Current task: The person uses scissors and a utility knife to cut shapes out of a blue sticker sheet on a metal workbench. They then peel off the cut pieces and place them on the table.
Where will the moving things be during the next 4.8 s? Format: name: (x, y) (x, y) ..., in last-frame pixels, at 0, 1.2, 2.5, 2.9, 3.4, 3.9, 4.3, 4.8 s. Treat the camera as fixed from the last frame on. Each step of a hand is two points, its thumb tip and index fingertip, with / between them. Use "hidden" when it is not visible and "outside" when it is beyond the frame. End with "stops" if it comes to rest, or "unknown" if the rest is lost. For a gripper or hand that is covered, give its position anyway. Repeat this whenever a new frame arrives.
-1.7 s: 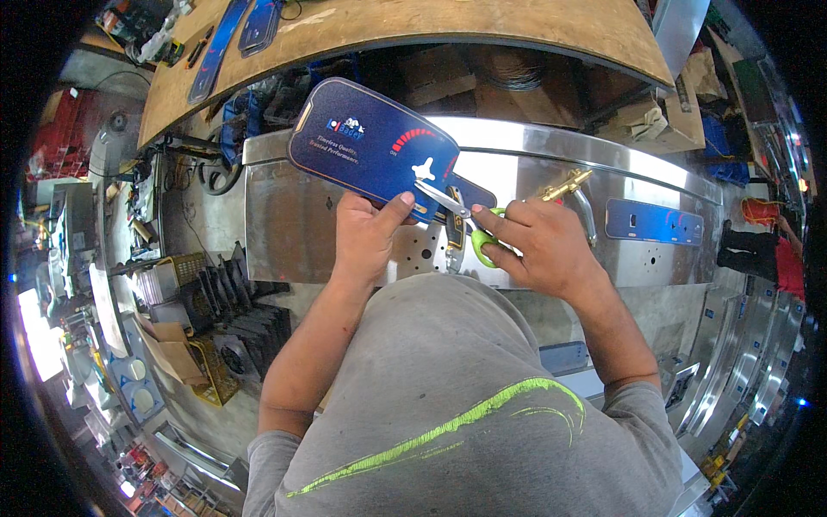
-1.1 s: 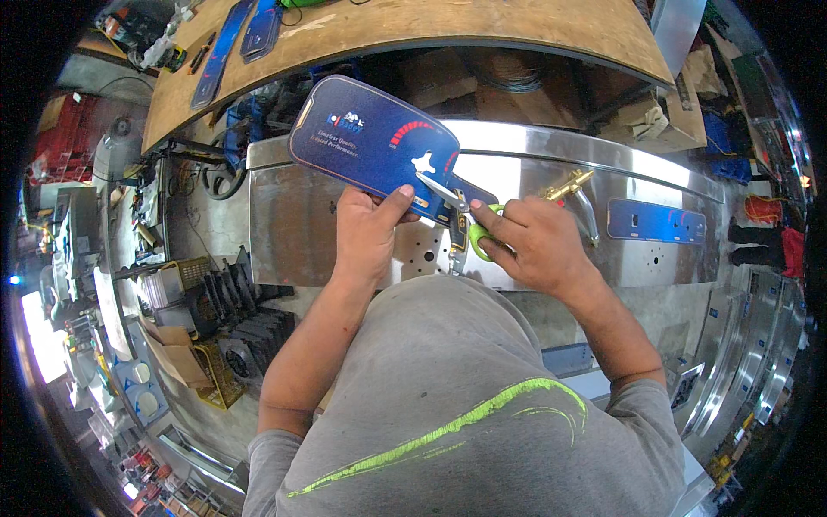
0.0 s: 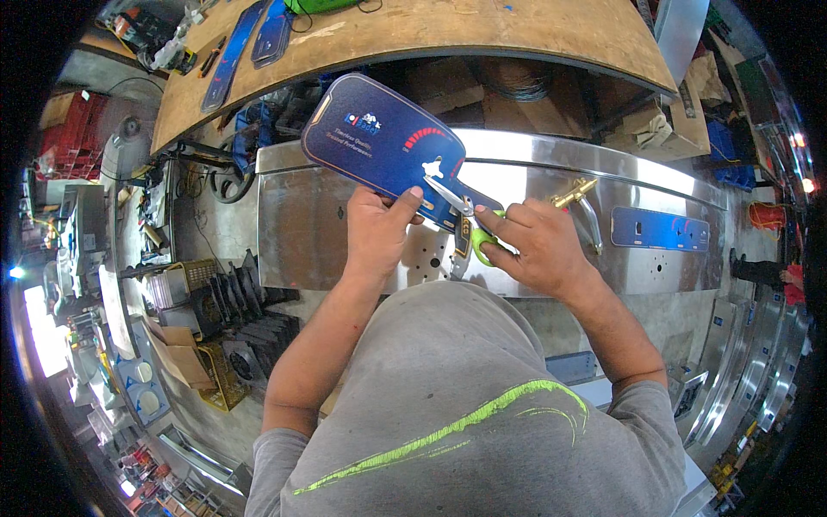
long blue sticker sheet: (411, 158) (409, 153) (399, 159) (399, 158) (397, 156) (399, 163) (371, 180) (380, 209)
green-handled scissors: (468, 213) (462, 210) (436, 226) (440, 219) (440, 217) (457, 224) (490, 192) (500, 206)
left hand: (419, 188)/(414, 177) (417, 183)/(413, 175) (399, 174)/(393, 159) (399, 173)/(392, 157) (398, 171)/(390, 153) (394, 172)/(386, 156) (354, 186)/(335, 170) (320, 210)/(310, 208)
right hand: (485, 249)/(481, 211) (478, 246)/(475, 212) (444, 254)/(441, 217) (451, 248)/(449, 210) (449, 246)/(447, 210) (456, 244)/(458, 205) (492, 208)/(495, 180) (507, 217)/(511, 211)

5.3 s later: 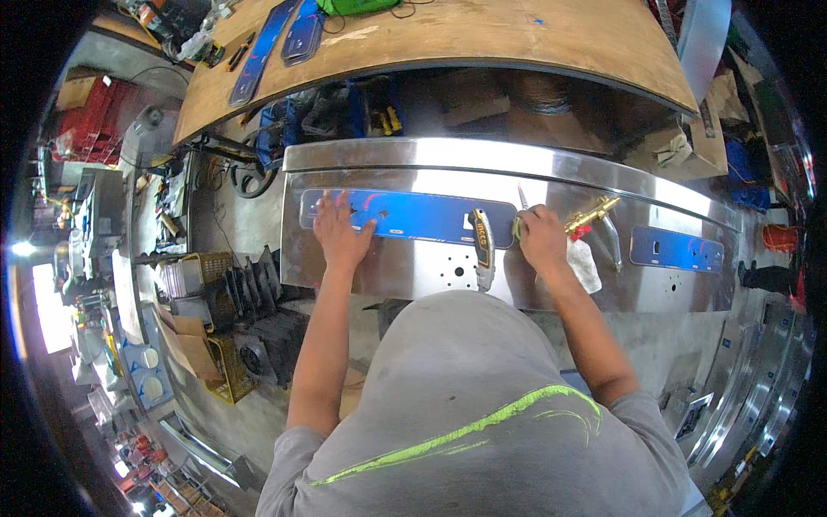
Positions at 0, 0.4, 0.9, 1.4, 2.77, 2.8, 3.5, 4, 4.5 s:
left hand: (371, 225)/(340, 193) (386, 231)/(361, 197) (394, 234)/(367, 196) (392, 237)/(367, 199) (390, 243)/(366, 204) (390, 244)/(366, 205) unknown
right hand: (519, 226)/(519, 216) (416, 253)/(411, 226) (442, 255)/(438, 232) stops

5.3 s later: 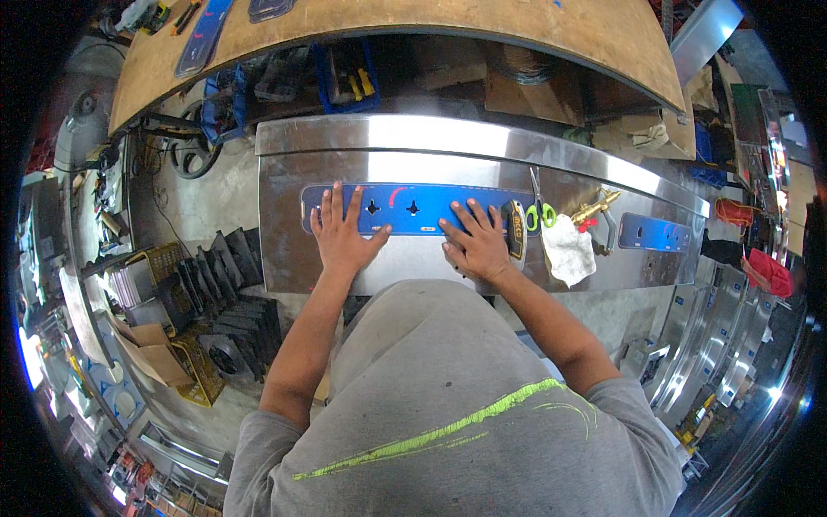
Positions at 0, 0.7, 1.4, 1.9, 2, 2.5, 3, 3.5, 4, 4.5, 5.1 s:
long blue sticker sheet: (419, 209) (420, 210) (419, 209) (419, 208) (419, 208) (419, 208) (419, 208) (404, 209) (421, 202) (431, 204) (453, 207)
left hand: (387, 228)/(358, 187) (388, 228)/(358, 187) (384, 223)/(359, 186) (385, 220)/(360, 187) (384, 221)/(360, 187) (384, 222)/(360, 187) (384, 220)/(362, 186) (382, 220)/(361, 187) (324, 209)/(300, 202) (338, 201)/(335, 199) (381, 210)/(371, 204)
right hand: (447, 246)/(442, 224) (448, 247)/(443, 223) (449, 246)/(444, 222) (450, 246)/(444, 222) (450, 246)/(444, 222) (449, 246)/(444, 222) (451, 245)/(445, 222) (400, 229)/(392, 206) (389, 222)/(378, 198) (388, 222)/(377, 199) (383, 227)/(383, 204)

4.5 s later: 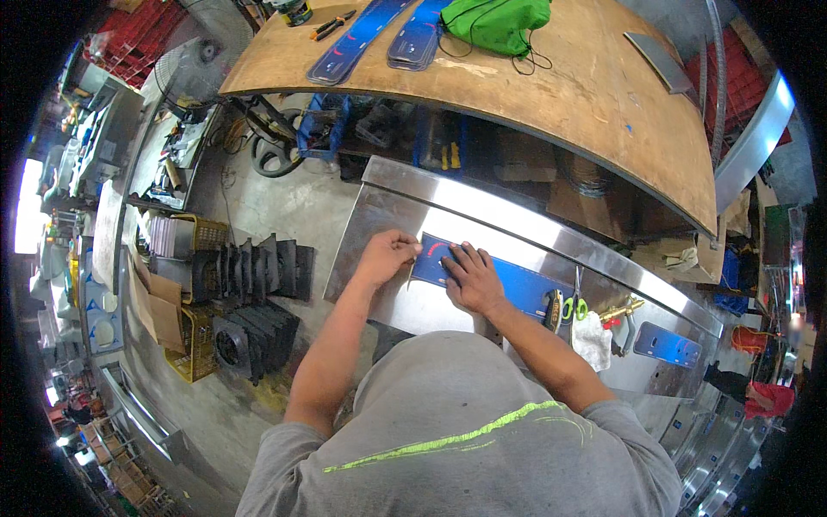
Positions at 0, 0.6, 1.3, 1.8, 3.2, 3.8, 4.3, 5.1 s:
long blue sticker sheet: (491, 275) (507, 284) (506, 284) (506, 285) (514, 279) (517, 276) (514, 279) (510, 280)
left hand: (418, 247)/(413, 245) (448, 268)/(441, 260) (448, 271)/(446, 265) (447, 268)/(443, 262) (449, 276)/(452, 255) stops
right hand: (449, 280)/(446, 259) (444, 282)/(449, 264) (451, 278)/(451, 271) (452, 276)/(451, 270) (455, 268)/(457, 258) (456, 263)/(459, 252) (453, 266)/(456, 253) (454, 270)/(452, 262)

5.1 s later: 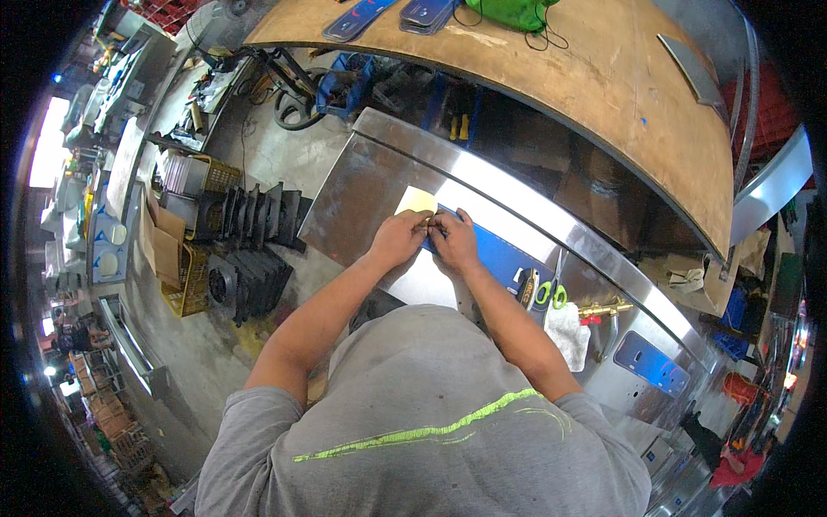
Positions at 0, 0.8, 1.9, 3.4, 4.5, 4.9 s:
right hand: (431, 230)/(431, 223) (430, 228)/(431, 222) (433, 229)/(432, 221) (438, 222)/(443, 209) (438, 222)/(438, 218) (438, 222)/(438, 218)

